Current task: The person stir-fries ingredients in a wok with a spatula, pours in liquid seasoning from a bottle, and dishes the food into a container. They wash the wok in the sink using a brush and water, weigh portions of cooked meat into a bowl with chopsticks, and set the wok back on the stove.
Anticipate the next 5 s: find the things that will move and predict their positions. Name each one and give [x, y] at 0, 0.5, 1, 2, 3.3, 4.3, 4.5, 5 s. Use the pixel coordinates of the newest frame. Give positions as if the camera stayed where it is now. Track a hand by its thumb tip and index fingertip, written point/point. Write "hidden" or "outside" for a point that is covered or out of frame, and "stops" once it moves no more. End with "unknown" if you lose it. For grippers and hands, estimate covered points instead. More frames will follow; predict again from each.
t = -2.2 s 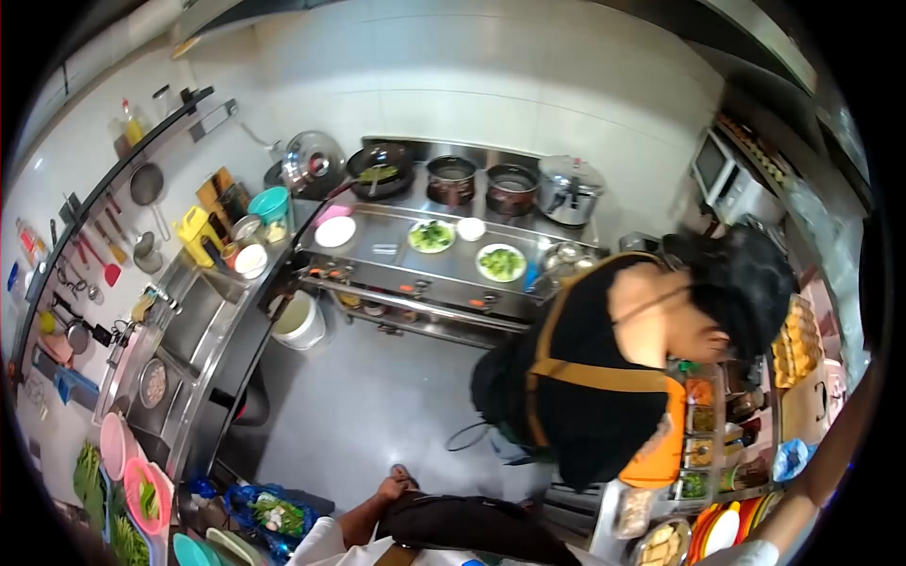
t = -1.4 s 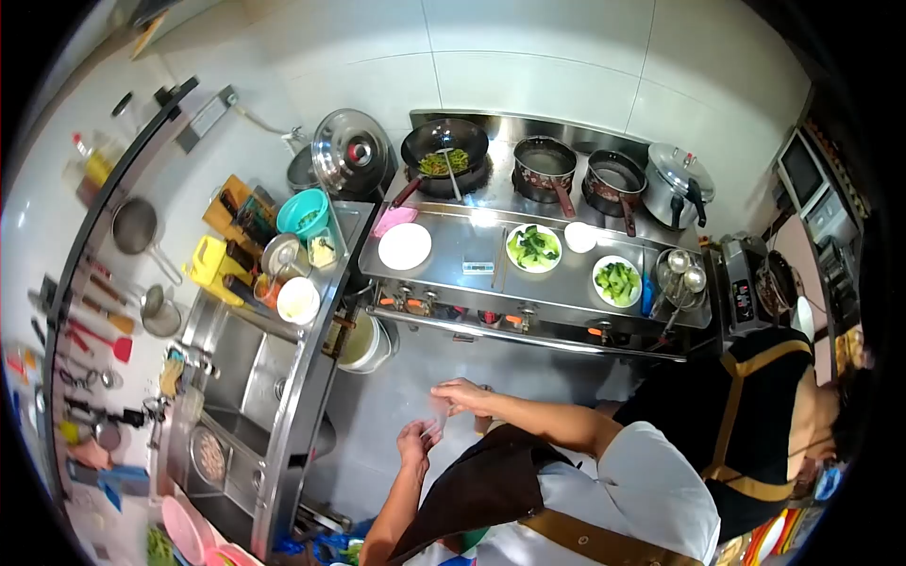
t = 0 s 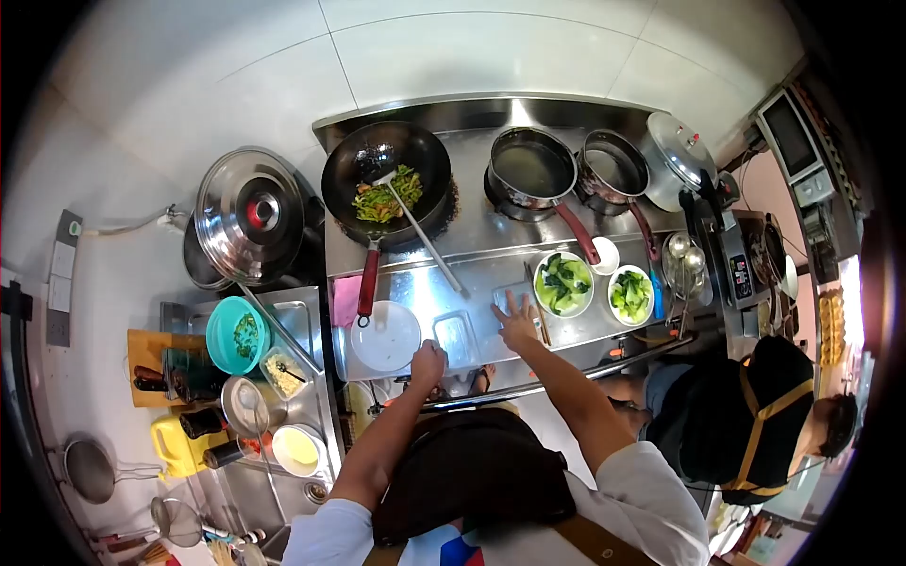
black wok with red handle: [386, 178] [386, 178] [386, 178] [382, 190] [409, 222] [421, 240] [421, 236] [406, 213]
long metal spatula: [418, 228] [416, 227] [424, 182] [431, 200] [458, 251] [496, 300] [510, 321] [523, 362]
left hand: [439, 348]/[434, 347] [420, 345]/[416, 344] [394, 354]/[400, 353] [398, 311]/[392, 317] [375, 363]/[374, 361] [372, 382]/[367, 382] [370, 376]/[366, 375] [369, 352]/[366, 352]
right hand: [501, 333]/[493, 305] [443, 259]/[445, 249] [472, 216]/[471, 205] [489, 214]/[484, 206] [511, 279]/[512, 268] [553, 359]/[551, 345] [567, 381]/[565, 366] [583, 405]/[580, 389]

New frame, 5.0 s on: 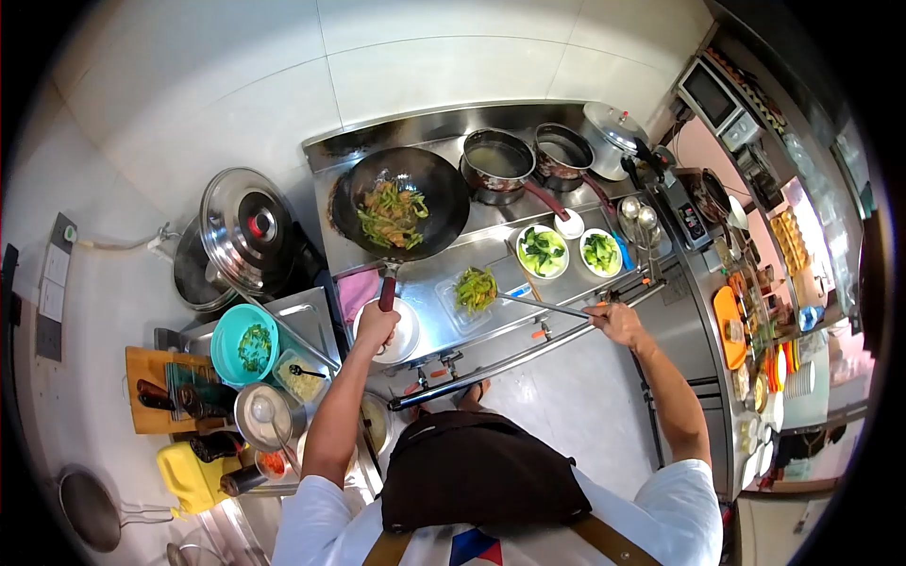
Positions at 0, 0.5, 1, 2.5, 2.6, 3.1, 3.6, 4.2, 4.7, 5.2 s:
black wok with red handle: [402, 204] [400, 204] [401, 203] [419, 213] [418, 210] [413, 201] stops
long metal spatula: [531, 303] [513, 304] [524, 251] [503, 244] [515, 256] [526, 301] [495, 285] [511, 297] [513, 297] [511, 226]
right hand: [593, 320]/[586, 309] [576, 332]/[561, 312] [598, 291]/[594, 285] [570, 269]/[563, 262] [581, 280]/[574, 273] [590, 308]/[583, 298] [545, 279]/[547, 280] [581, 321]/[566, 302] [585, 322]/[569, 305] [584, 244]/[585, 240]

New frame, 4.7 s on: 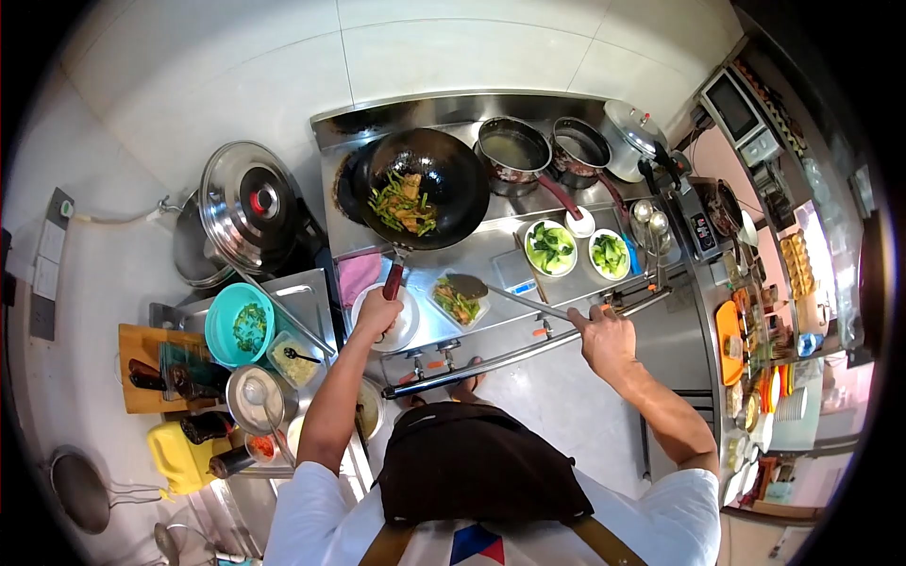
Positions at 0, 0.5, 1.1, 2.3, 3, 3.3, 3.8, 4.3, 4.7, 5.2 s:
black wok with red handle: [422, 188] [420, 188] [416, 186] [408, 176] stops
long metal spatula: [520, 299] [524, 224] [446, 218] [533, 294] [490, 257] [499, 267] [520, 282] [518, 292] [513, 295] [517, 201]
right hand: [591, 332]/[577, 313] [598, 251]/[599, 246] [494, 248]/[494, 242] [598, 300]/[593, 291] [535, 227]/[538, 224] [552, 263]/[551, 264] [588, 300]/[582, 291] [586, 310]/[581, 301] [584, 316]/[577, 305] [580, 219]/[586, 212]

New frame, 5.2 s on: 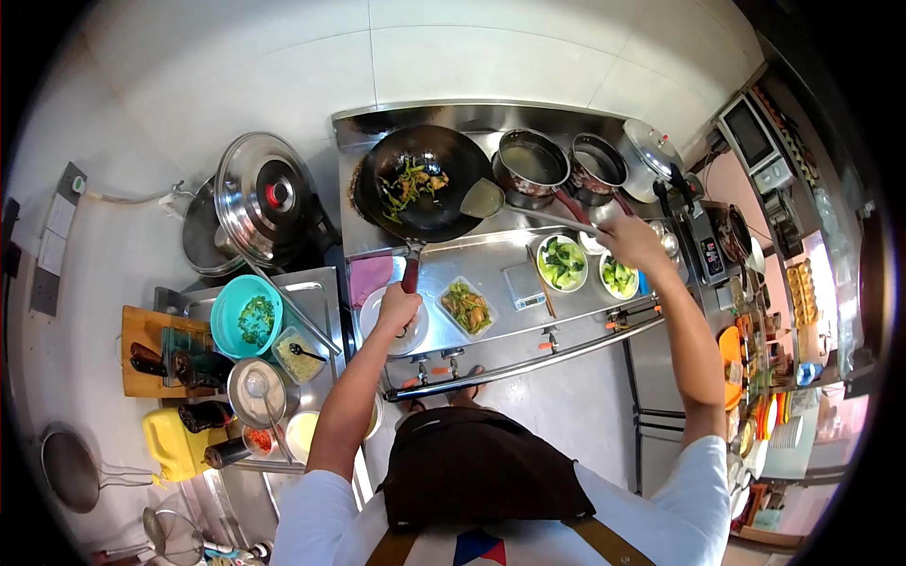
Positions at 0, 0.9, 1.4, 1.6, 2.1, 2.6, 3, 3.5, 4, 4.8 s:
long metal spatula: [537, 215] [508, 193] [455, 200] [476, 199] [542, 272] [539, 297] [507, 273] [513, 270] [532, 276] [512, 298]
right hand: [598, 238]/[603, 232] [561, 190]/[561, 186] [503, 232]/[503, 227] [530, 236]/[528, 230] [607, 308]/[602, 301] [604, 295]/[596, 288] [561, 244]/[561, 242] [557, 251]/[563, 252] [595, 274]/[595, 275] [584, 310]/[575, 301]

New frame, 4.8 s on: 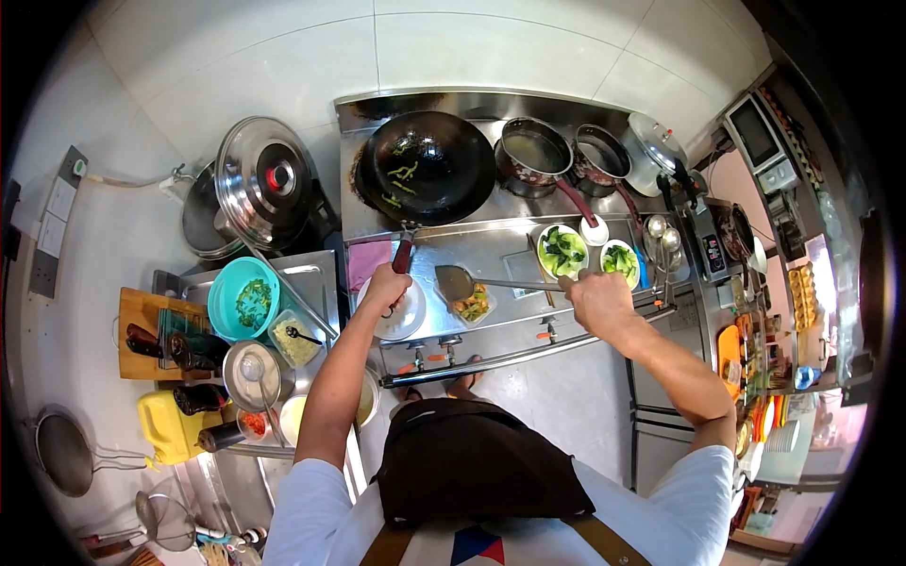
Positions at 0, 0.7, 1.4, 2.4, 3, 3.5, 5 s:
black wok with red handle: [428, 168] [427, 168] [428, 167] [429, 168] [434, 167] [433, 167] [442, 218]
long metal spatula: [510, 283] [522, 281] [532, 279] [544, 264] [478, 148] [488, 179] [524, 228]
left hand: [409, 281]/[405, 284] [408, 281]/[404, 282] [407, 282]/[403, 281] [407, 281]/[403, 282] [416, 282]/[410, 280] [407, 281]/[403, 279] [430, 376]/[419, 367]
right hand: [582, 297]/[574, 287] [595, 299]/[587, 290] [596, 299]/[592, 292] [611, 290]/[612, 280] [527, 155]/[527, 154] [552, 178]/[537, 168] [601, 235]/[579, 221]

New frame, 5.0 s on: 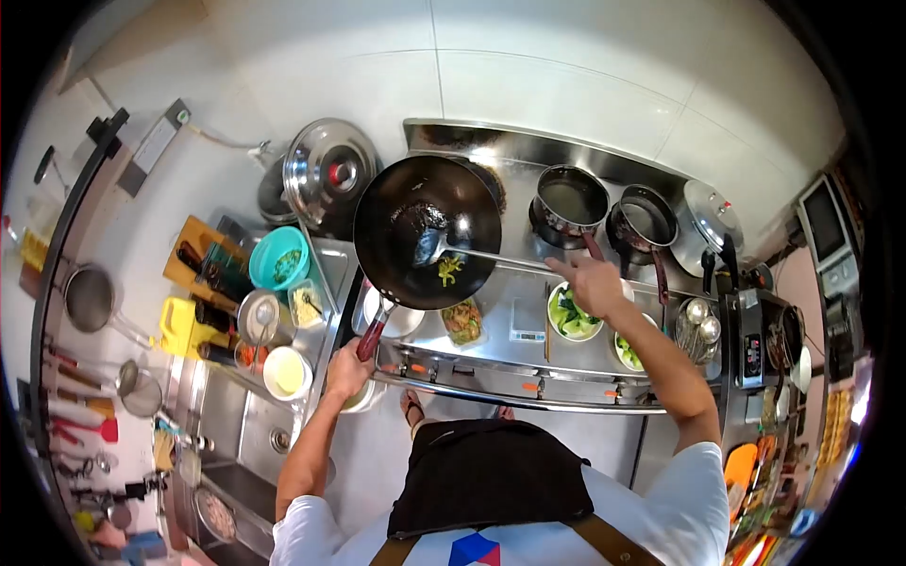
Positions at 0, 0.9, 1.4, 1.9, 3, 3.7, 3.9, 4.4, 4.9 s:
black wok with red handle: [428, 232] [386, 268] [407, 288] [404, 296] [352, 313] [241, 425] [232, 464] [210, 482] [243, 432]
long metal spatula: [493, 256] [482, 289] [517, 294] [526, 297] [542, 305] [487, 377] [479, 375] [252, 423] [238, 438]
left hand: [371, 359]/[367, 350] [389, 413]/[374, 398] [421, 426]/[409, 420] [425, 428]/[415, 425] [406, 449]/[396, 449] [325, 535]/[320, 537] [311, 560]/[307, 560] [253, 533]/[252, 540] [274, 488]/[277, 492]
right hand: [577, 283]/[554, 262] [556, 305]/[529, 289] [582, 285]/[558, 278] [594, 285]/[572, 280] [613, 305]/[594, 296] [531, 436]/[534, 418] [512, 441]/[518, 424] [323, 473]/[317, 463] [265, 451]/[274, 450]

